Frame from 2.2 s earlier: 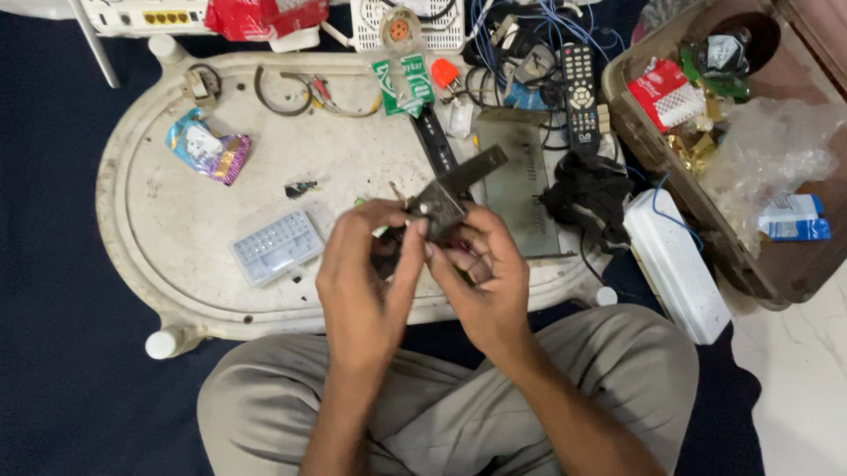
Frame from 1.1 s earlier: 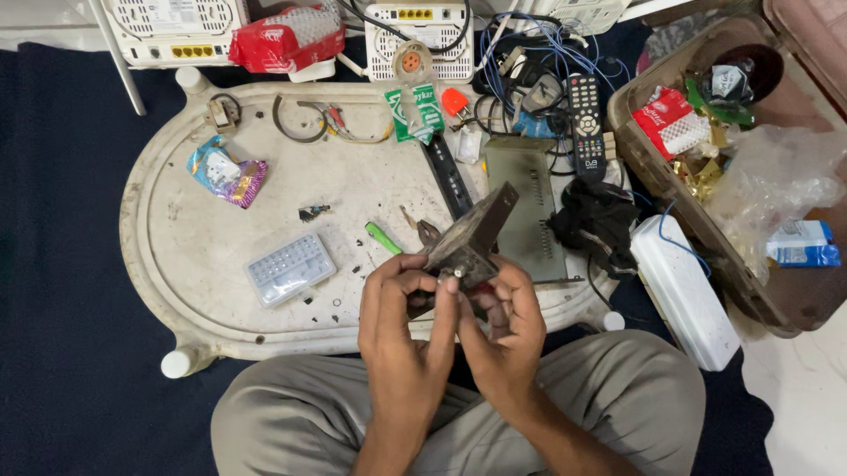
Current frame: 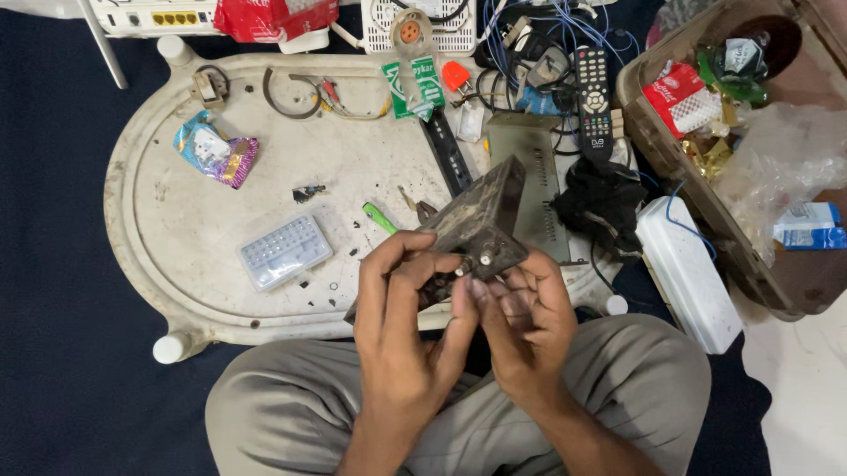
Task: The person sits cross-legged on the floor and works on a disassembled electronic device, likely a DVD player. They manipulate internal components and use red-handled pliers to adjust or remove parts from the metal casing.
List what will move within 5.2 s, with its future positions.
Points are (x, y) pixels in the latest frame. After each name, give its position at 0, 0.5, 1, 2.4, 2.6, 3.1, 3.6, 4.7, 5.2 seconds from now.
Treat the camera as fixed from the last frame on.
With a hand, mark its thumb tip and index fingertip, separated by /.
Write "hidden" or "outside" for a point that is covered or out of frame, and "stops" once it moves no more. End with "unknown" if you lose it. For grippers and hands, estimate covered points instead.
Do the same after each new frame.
dark metal device chassis: (466, 235) (457, 234) (453, 236) (446, 236) (446, 235) (444, 237) (444, 236) (436, 245) (443, 245)
left hand: (466, 283)/(442, 255) (457, 279)/(419, 248) (448, 271)/(416, 254) (443, 279)/(413, 260) (442, 282)/(406, 260) (440, 280)/(407, 259) (438, 284)/(409, 256) (428, 288)/(396, 262) (428, 273)/(405, 250)
right hand: (483, 290)/(500, 251) (470, 279)/(481, 242) (464, 283)/(476, 245) (455, 288)/(468, 248) (456, 286)/(468, 247) (454, 288)/(465, 249) (451, 288)/(464, 248) (440, 295)/(455, 251) (444, 286)/(464, 244)

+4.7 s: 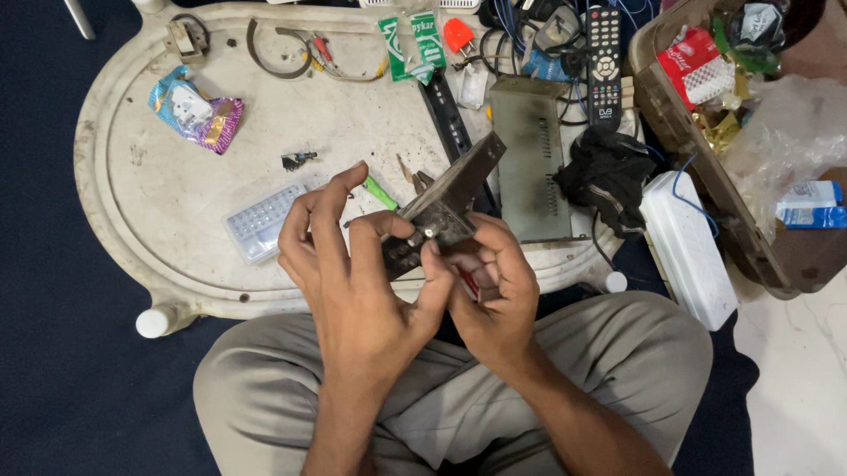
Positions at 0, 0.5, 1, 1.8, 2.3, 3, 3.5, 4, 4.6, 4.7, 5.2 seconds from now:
left hand: (431, 258)/(397, 230) (431, 242)/(406, 217) (423, 244)/(412, 220) (423, 239)/(408, 220) (425, 233)/(404, 215) (425, 239)/(413, 216) (433, 233)/(406, 212) (424, 238)/(408, 207) (425, 243)/(394, 203) (425, 240)/(395, 204) (426, 237)/(395, 199)

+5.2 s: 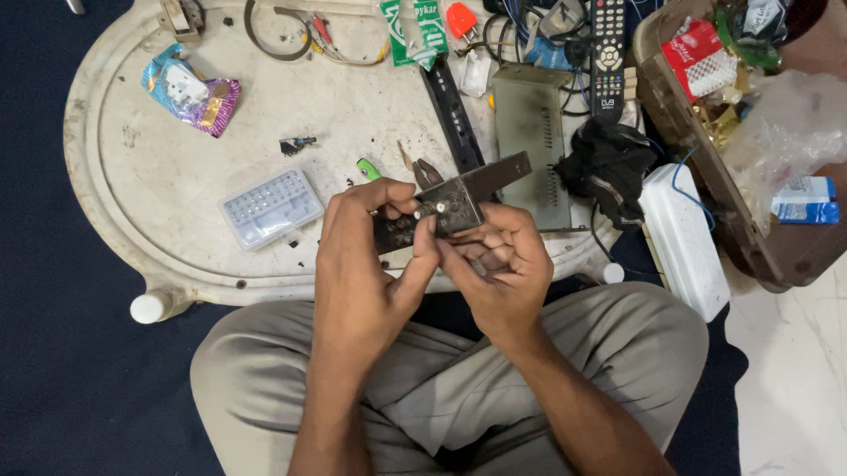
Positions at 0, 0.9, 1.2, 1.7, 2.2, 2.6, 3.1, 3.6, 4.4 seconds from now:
left hand: (429, 226)/(399, 187) (427, 226)/(396, 195) (420, 236)/(398, 196) (420, 240)/(399, 202) (418, 235)/(387, 197) (418, 235)/(393, 203) (413, 242)/(399, 211) (431, 239)/(398, 206) (421, 233)/(406, 204)
right hand: (444, 245)/(471, 211) (440, 248)/(466, 212) (436, 252)/(466, 212) (436, 253)/(461, 217) (437, 251)/(463, 216) (434, 251)/(461, 212) (428, 249)/(458, 221) stops

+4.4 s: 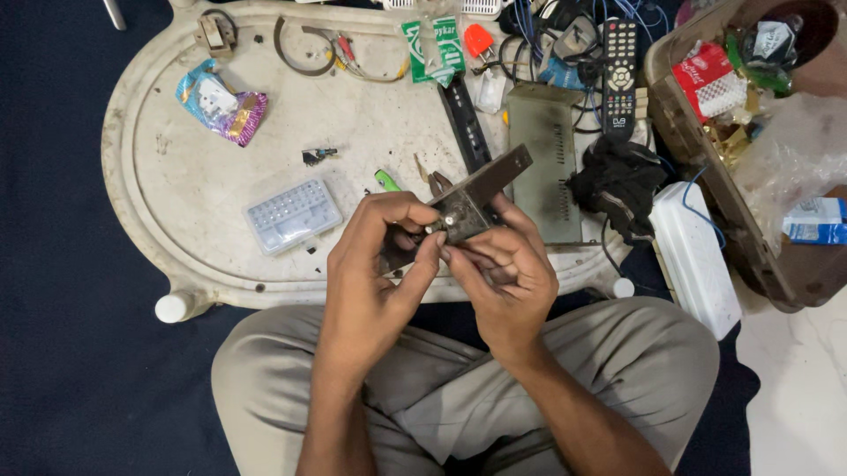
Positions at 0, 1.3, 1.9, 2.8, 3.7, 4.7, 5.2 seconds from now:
left hand: (438, 241)/(424, 214) (439, 246)/(411, 217) (437, 254)/(410, 223) (431, 254)/(401, 227) (426, 250)/(400, 219) (432, 255)/(403, 223) (432, 254)/(400, 228)

